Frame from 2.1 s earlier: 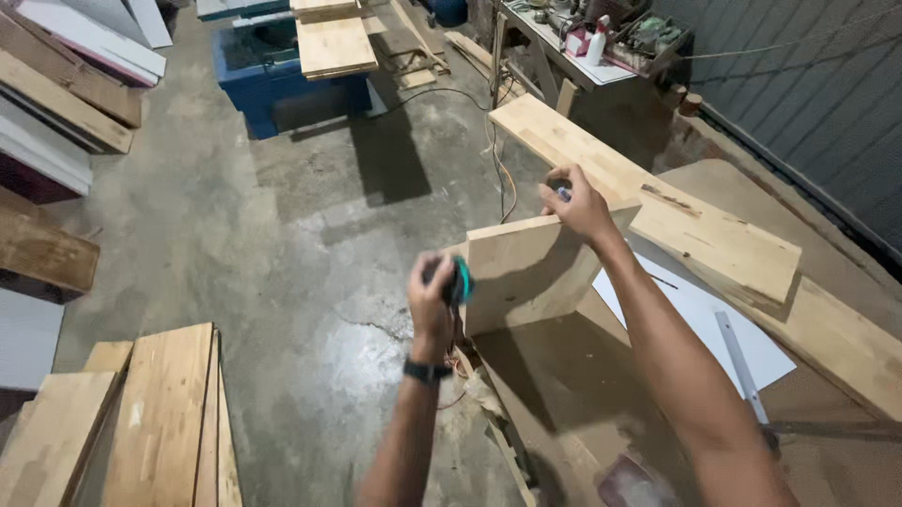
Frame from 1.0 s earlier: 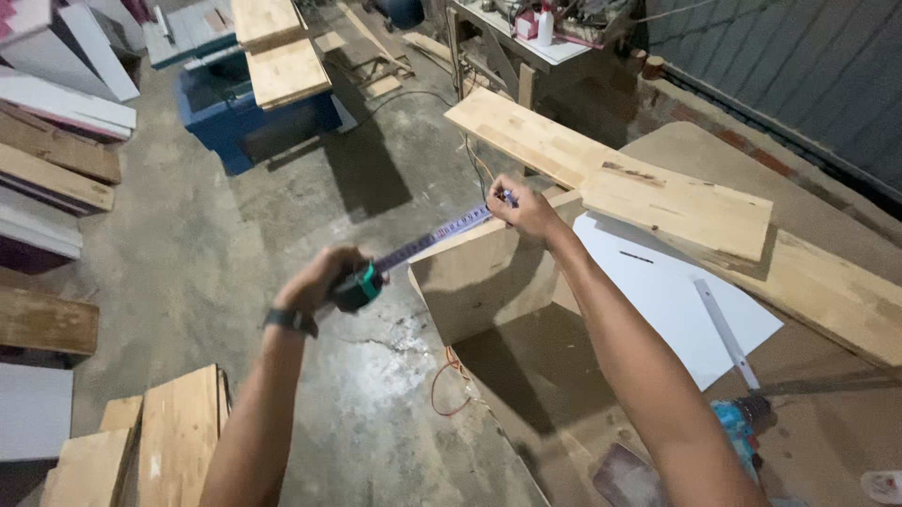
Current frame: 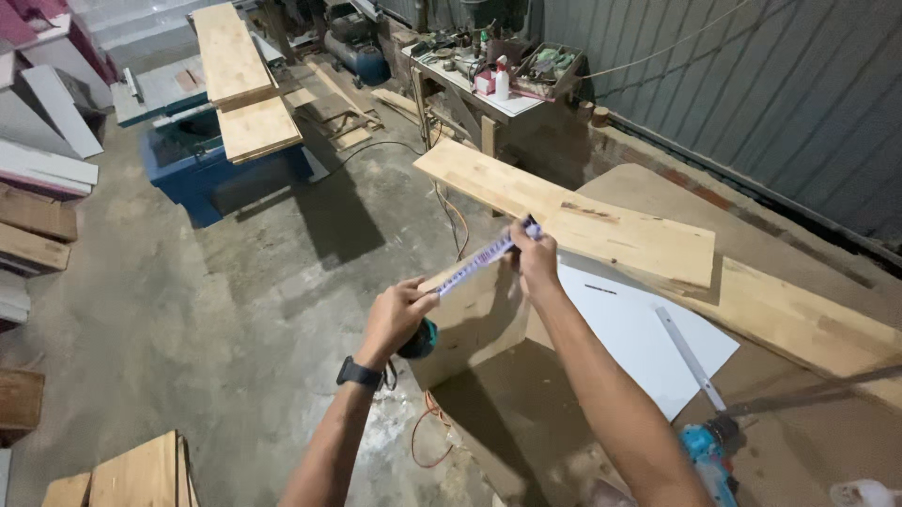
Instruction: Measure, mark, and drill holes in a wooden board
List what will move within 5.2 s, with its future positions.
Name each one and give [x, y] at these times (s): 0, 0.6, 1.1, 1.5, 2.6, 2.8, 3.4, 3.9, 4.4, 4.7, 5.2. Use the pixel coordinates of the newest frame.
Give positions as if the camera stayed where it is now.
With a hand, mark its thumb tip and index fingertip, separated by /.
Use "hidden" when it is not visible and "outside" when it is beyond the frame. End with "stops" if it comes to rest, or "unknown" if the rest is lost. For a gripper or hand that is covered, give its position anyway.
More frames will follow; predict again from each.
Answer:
black and teal tape measure: [417, 338] [381, 364] [376, 364] [372, 366] [375, 374] [378, 370] [373, 359] stops
blue ballpoint pen: [518, 242] [551, 251] [558, 260] [557, 288] [567, 274] [568, 275] [564, 300] [579, 206] [592, 200] [563, 251] [566, 257]
left hand: [439, 297]/[438, 299] [407, 316]/[397, 300] [411, 323]/[407, 315] [414, 326]/[416, 323] [409, 331]/[408, 337] [422, 330]/[419, 328] [423, 326]/[422, 322] [410, 318]/[406, 317] stops
right hand: [509, 227]/[507, 231] [537, 247]/[536, 260] [546, 249]/[543, 264] [550, 253]/[545, 268] [545, 268]/[540, 284] [544, 270]/[540, 285] [548, 258]/[539, 283] [618, 191]/[571, 196] [570, 195]/[564, 210] [538, 246]/[539, 248] [540, 251]/[539, 248]

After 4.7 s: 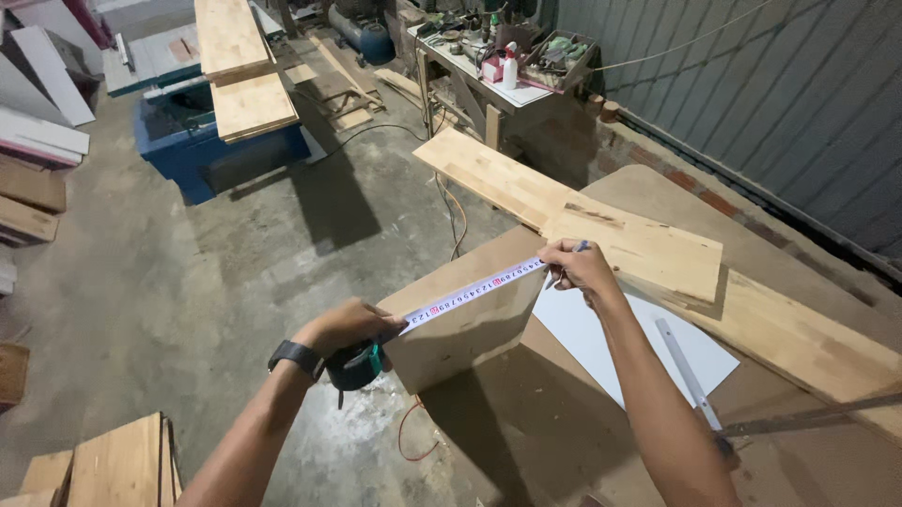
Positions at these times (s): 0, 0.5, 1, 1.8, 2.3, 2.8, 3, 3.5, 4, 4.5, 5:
blue ballpoint pen: [567, 262] [569, 268] [621, 223] [570, 254] [571, 207] [550, 222] [546, 224] [539, 228] [541, 228] [527, 229] [503, 241]
right hand: [541, 255]/[542, 257] [542, 260]/[541, 256] [653, 199]/[630, 194] [542, 254]/[552, 249] [579, 195]/[550, 197] [517, 247]/[516, 249] [520, 252]/[513, 253] [516, 252]/[512, 255] [515, 250]/[513, 253] [493, 255]/[489, 256] [477, 270]/[473, 273]

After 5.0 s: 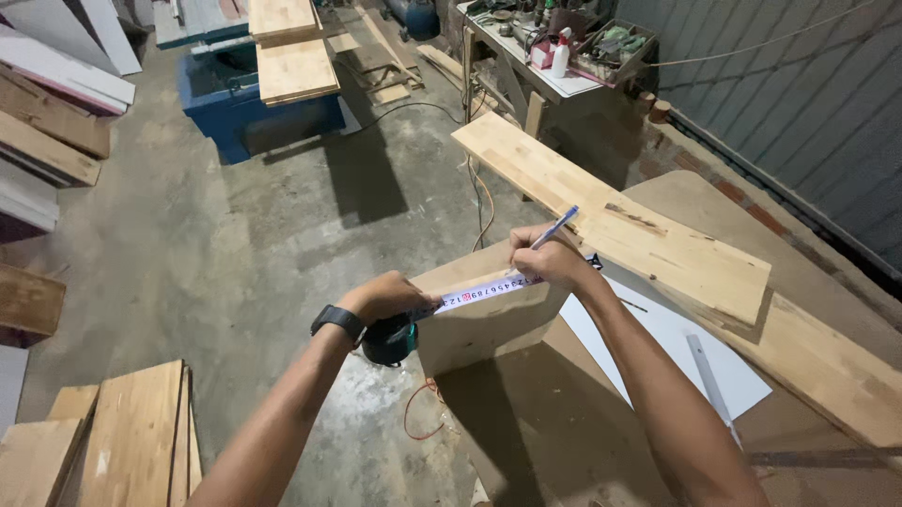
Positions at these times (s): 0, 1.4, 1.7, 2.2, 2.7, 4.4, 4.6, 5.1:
black and teal tape measure: [390, 338] [387, 332] [379, 334] [381, 332] [380, 333] hidden [540, 452] [540, 452]
blue ballpoint pen: [547, 235] [503, 223] [502, 226] [469, 250] [469, 252] [492, 225] [485, 224] [582, 329]
right hand: [515, 262]/[511, 265] [469, 247]/[472, 251] [473, 249]/[471, 253] [446, 275]/[446, 280] [444, 274]/[447, 280] [465, 240]/[460, 242] [458, 240]/[452, 241] [554, 281]/[546, 276]

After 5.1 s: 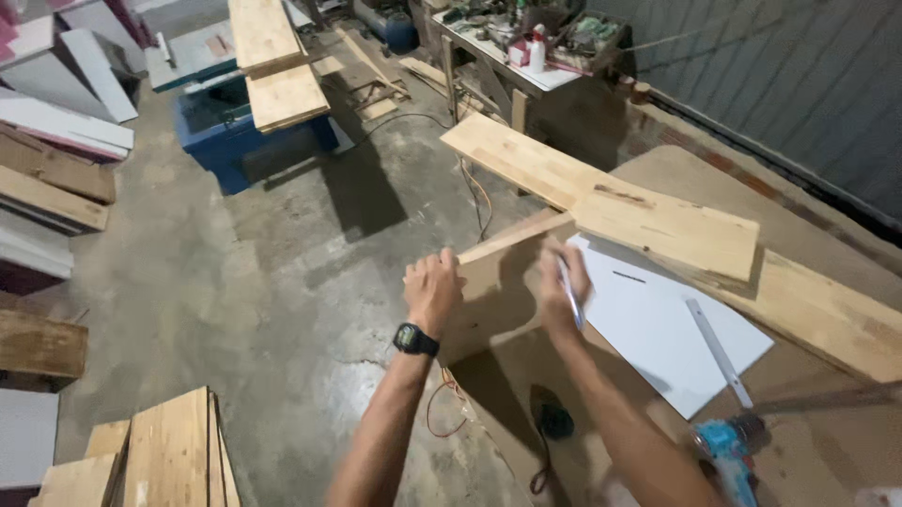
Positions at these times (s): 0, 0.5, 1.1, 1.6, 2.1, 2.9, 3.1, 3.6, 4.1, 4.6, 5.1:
blue ballpoint pen: [569, 292] [591, 407] [582, 420] stops
blue cordless drill: [729, 453] [729, 453] [730, 457] [785, 449] [677, 245] [610, 178] [612, 178] [609, 174] [609, 175] [613, 168] [614, 161]
left hand: [459, 280]/[448, 268] [467, 291]/[453, 279] [458, 278]/[447, 270] [481, 279]/[464, 275] [494, 267]/[493, 271] [496, 256]/[498, 256] [501, 259]/[500, 257] [494, 249]/[495, 257] [497, 253]/[496, 258] [498, 257]/[493, 263] [512, 265]/[494, 266]
right hand: [542, 254]/[534, 251] [618, 412]/[605, 426] [656, 480]/[679, 448] [744, 454]/[759, 466] [660, 256]/[645, 199] [584, 204]/[579, 173] [580, 205]/[574, 175] [580, 202]/[579, 173] [579, 198]/[582, 174] [589, 196]/[583, 184] [588, 186]/[581, 178]

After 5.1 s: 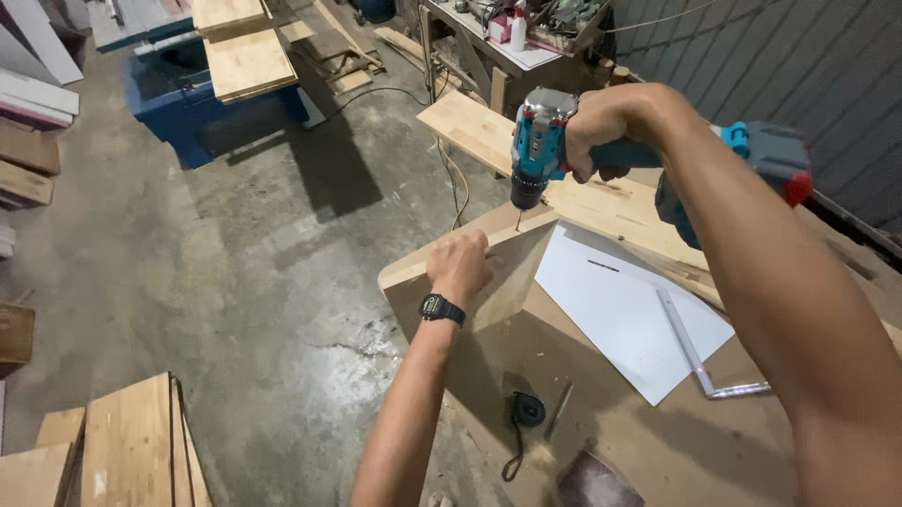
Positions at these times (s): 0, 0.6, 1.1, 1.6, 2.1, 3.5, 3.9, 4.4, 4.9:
blue cordless drill: [615, 154] [612, 152] [612, 153] [614, 160] [626, 188] [630, 173] [620, 177] [616, 173] [613, 173]
left hand: [493, 254]/[475, 255] [485, 253]/[475, 251] [486, 248]/[475, 243] [500, 246]/[479, 239] [498, 259]/[491, 245] [500, 271]/[492, 270] [504, 267]/[488, 264] [503, 258]/[484, 251] [501, 255]/[482, 247]
right hand: [577, 176]/[569, 167] [579, 173]/[576, 167] [580, 176]/[581, 168] [592, 184]/[583, 180] [619, 208]/[601, 205] [604, 200]/[593, 191] [602, 206]/[585, 199] [587, 201]/[576, 190] [586, 196]/[577, 188]

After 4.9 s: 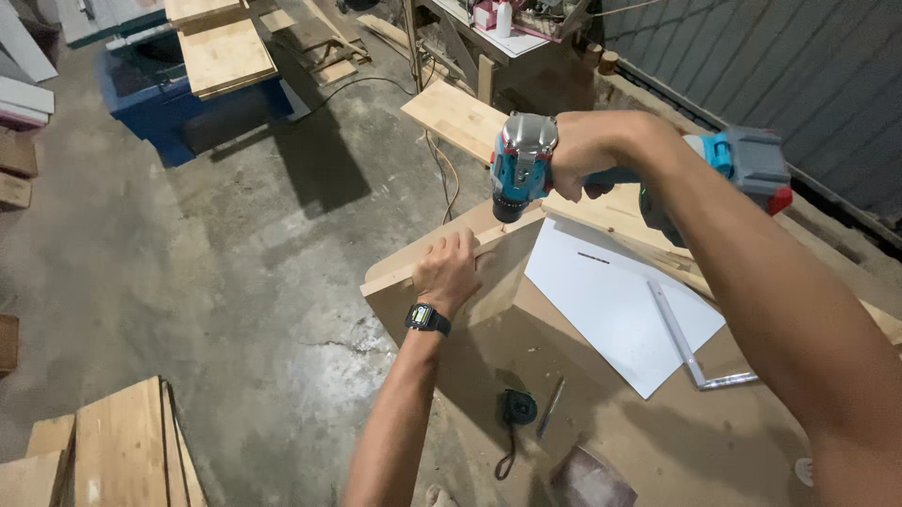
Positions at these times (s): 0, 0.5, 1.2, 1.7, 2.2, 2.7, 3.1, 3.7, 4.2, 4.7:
blue cordless drill: [598, 170] [596, 170] [592, 173] [591, 172] [590, 170] [592, 153] [570, 136] [540, 158] [543, 156] [530, 155]
left hand: [487, 255]/[467, 247] [473, 253]/[467, 251] [473, 253]/[466, 248] [461, 260]/[458, 244] [427, 275]/[419, 276] [425, 267]/[422, 271] [444, 266]/[414, 273] [431, 272]/[423, 264] [423, 269]/[423, 267] [425, 269]/[415, 273]
right hand: [570, 195]/[561, 186] [567, 197]/[557, 187] [564, 200]/[555, 190] [564, 196]/[557, 187] [564, 196]/[556, 188] [567, 175]/[556, 164] [548, 167]/[534, 163] [506, 197]/[496, 182] [507, 195]/[497, 179] [508, 187]/[497, 176]

